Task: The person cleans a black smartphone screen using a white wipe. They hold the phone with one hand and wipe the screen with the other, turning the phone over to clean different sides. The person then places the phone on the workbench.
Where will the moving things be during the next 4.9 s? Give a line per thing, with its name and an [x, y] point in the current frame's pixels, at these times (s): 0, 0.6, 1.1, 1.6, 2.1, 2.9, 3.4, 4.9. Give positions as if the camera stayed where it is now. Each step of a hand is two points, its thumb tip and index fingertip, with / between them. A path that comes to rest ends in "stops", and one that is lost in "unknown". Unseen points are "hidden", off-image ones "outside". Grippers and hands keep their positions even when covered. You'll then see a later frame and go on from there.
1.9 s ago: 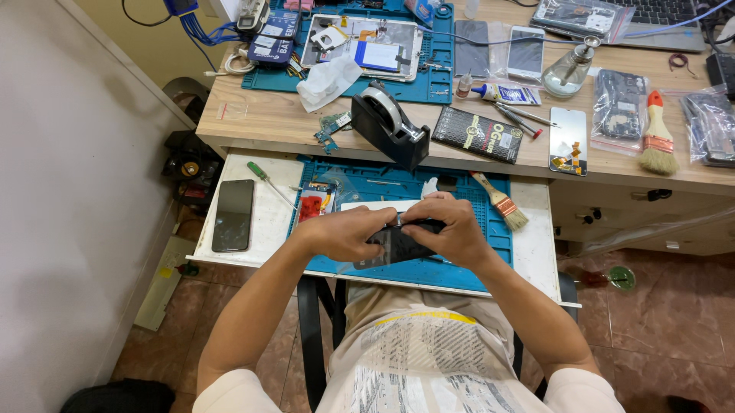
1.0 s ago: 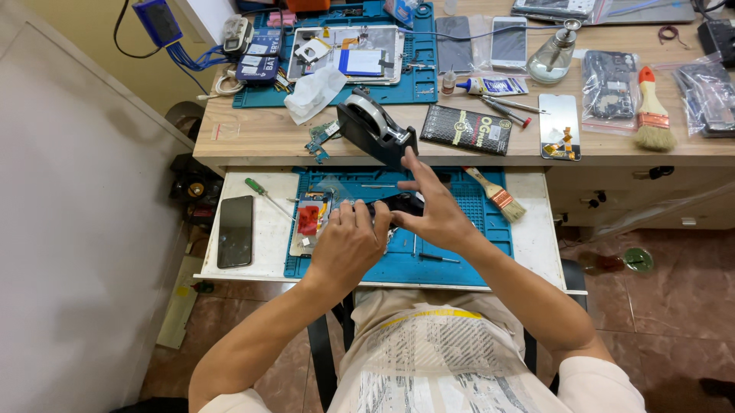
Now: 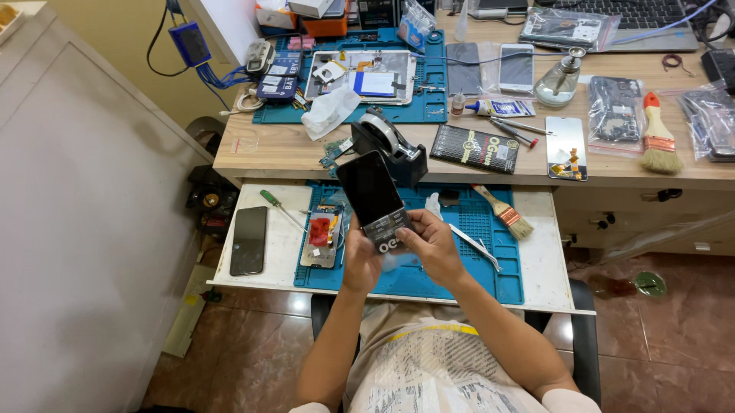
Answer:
black smartphone: [372, 197] [329, 197] [349, 203] [365, 201] [379, 204] [382, 208] [365, 202] [374, 216]
clear backing film with OG logo: [389, 240] [418, 266] [443, 248] stops
left hand: [363, 238]/[375, 205] [297, 201]/[332, 181] [318, 204]/[347, 180] [337, 200]/[367, 177] [352, 202]/[384, 182] [354, 205]/[386, 186] [336, 198]/[365, 178] [345, 211]/[375, 195]
right hand: [398, 236]/[394, 225] [434, 268]/[427, 243] [448, 242]/[461, 226] [447, 234]/[456, 220] [410, 274]/[418, 232] [396, 270]/[409, 217] [404, 270]/[417, 232] [441, 203]/[440, 205]

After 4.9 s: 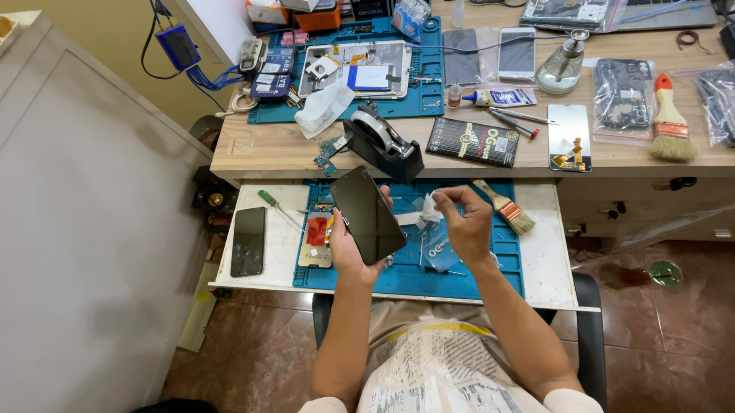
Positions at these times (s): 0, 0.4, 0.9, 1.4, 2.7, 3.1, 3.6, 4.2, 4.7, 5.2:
black smartphone: [367, 216] [367, 216] [374, 218] [375, 222] [378, 231] [371, 228] [378, 231] [375, 220] [369, 220] [366, 218]
left hand: [337, 212]/[367, 195] [337, 213]/[366, 194] [342, 220]/[374, 196] [347, 217]/[379, 198] [351, 226]/[382, 213] [341, 227]/[373, 211] [346, 230]/[377, 218] [349, 216]/[375, 201] [345, 216]/[371, 200] [339, 212]/[363, 199]
right hand: [435, 200]/[435, 202] [409, 277]/[404, 238] [391, 274]/[397, 219] [445, 202]/[440, 210] [439, 223]/[434, 228] [404, 285]/[404, 249] [393, 267]/[400, 219] [413, 255]/[393, 217] [410, 282]/[397, 236] [416, 240]/[416, 244]

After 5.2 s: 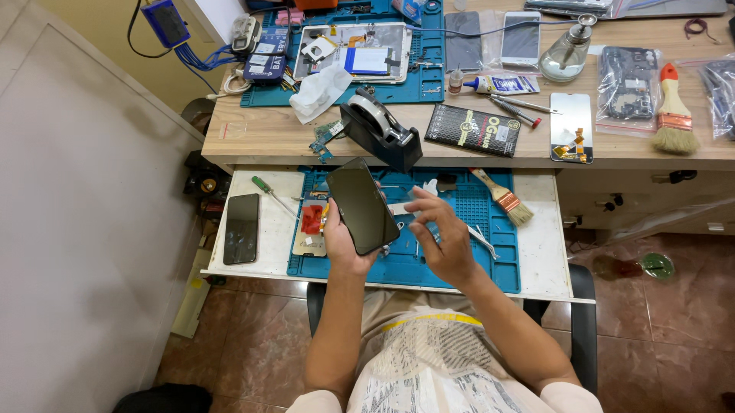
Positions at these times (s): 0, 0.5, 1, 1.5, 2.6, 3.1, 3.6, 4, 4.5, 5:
black smartphone: [363, 206] [357, 202] [360, 203] [359, 202] [357, 199] [359, 200] [355, 200] [357, 200] [356, 200] [385, 212]
left hand: [335, 200]/[360, 187] [328, 194]/[355, 183] [331, 193]/[360, 184] [332, 196]/[361, 185] [331, 191]/[358, 185] [328, 195]/[359, 186] [326, 194]/[358, 185] [325, 196]/[361, 181] [323, 200]/[354, 178] [317, 257]/[364, 209]
right hand: [414, 230]/[414, 234] [418, 237]/[405, 236] [405, 246]/[400, 239] [419, 210]/[399, 189] [425, 245]/[404, 250] [411, 216]/[389, 211] [404, 221]/[411, 225] [417, 221]/[390, 212] [390, 254]/[408, 217] [464, 181]/[422, 169]

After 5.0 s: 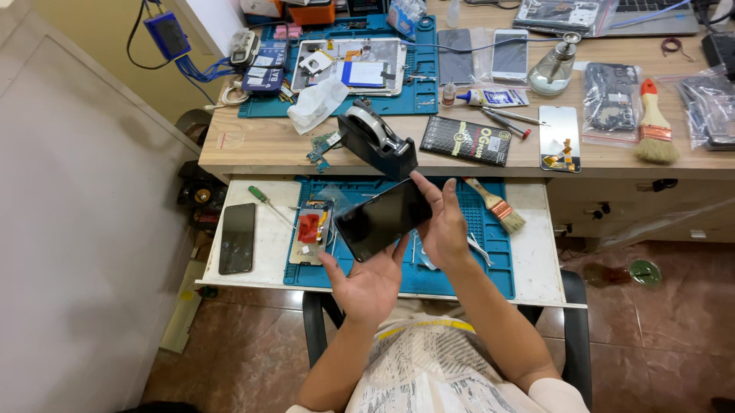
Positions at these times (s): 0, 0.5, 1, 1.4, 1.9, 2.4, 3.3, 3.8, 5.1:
black smartphone: [384, 219] [396, 242] [374, 224] [370, 219] [367, 227] [361, 228] [369, 237] [365, 237] [375, 245]
left hand: [317, 264]/[364, 217] [344, 224]/[385, 207] [324, 217]/[347, 192] [321, 212]/[342, 186] [315, 226]/[337, 193] [308, 230]/[330, 194] [312, 235]/[338, 203] [308, 231]/[341, 203] [319, 241]/[350, 209]
right hand: [460, 188]/[418, 178] [448, 180]/[421, 167] [410, 242]/[393, 217] [385, 244]/[388, 206] [374, 225]/[378, 187] [367, 248]/[375, 200] [373, 222]/[378, 184] [383, 222]/[381, 184] [390, 212]/[387, 198]

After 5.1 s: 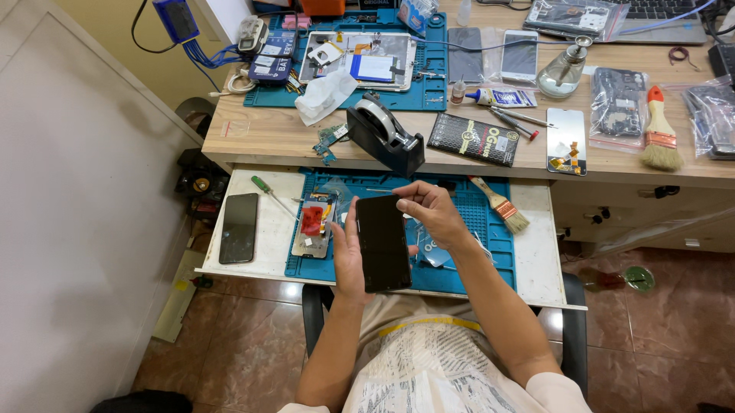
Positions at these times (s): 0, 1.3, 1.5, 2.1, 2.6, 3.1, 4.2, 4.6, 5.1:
black smartphone: [382, 242] [381, 242] [379, 242] [379, 239] [384, 242] [383, 246] [389, 264] [392, 263] [388, 235]
left hand: [328, 235]/[358, 204] [331, 238]/[345, 212] [330, 236]/[346, 209] [322, 238]/[346, 209] [332, 239]/[346, 213] [328, 239]/[351, 213] [337, 246]/[390, 212] [332, 242]/[391, 215] [330, 202]/[391, 187]
right hand: [398, 209]/[395, 196] [381, 244]/[392, 202] [400, 218]/[403, 181] [418, 223]/[419, 241] [391, 246]/[396, 210] [425, 208]/[422, 215] [417, 227]/[423, 231] [437, 197]/[429, 211] [432, 205]/[418, 210]

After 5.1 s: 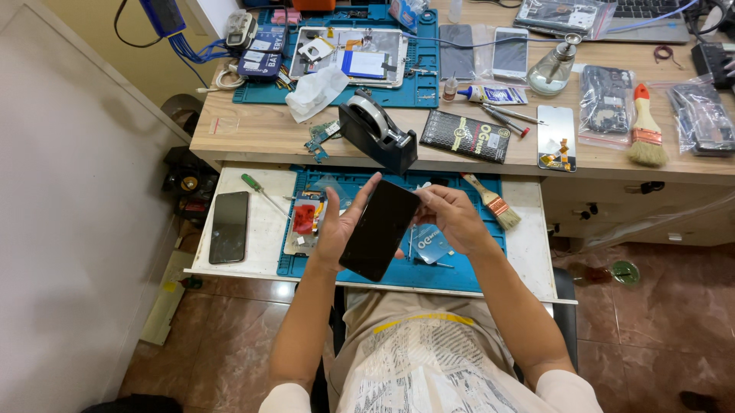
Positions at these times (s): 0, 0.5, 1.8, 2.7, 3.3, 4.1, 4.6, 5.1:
black smartphone: [380, 229] [382, 230] [393, 242] [385, 239] [375, 241] [379, 252] [373, 239] [381, 246]
left hand: [321, 197]/[383, 182] [355, 190]/[407, 194] [364, 191]/[426, 212] [348, 182]/[414, 204] [314, 198]/[398, 206] [328, 218]/[397, 220] [327, 215]/[402, 215] [365, 236]/[412, 233]
right hand: [424, 200]/[410, 205] [417, 198]/[417, 207] [423, 210]/[412, 200] [448, 189]/[446, 213] [434, 208]/[428, 239] [407, 220]/[415, 236] [420, 212]/[403, 214] [413, 221]/[419, 233]

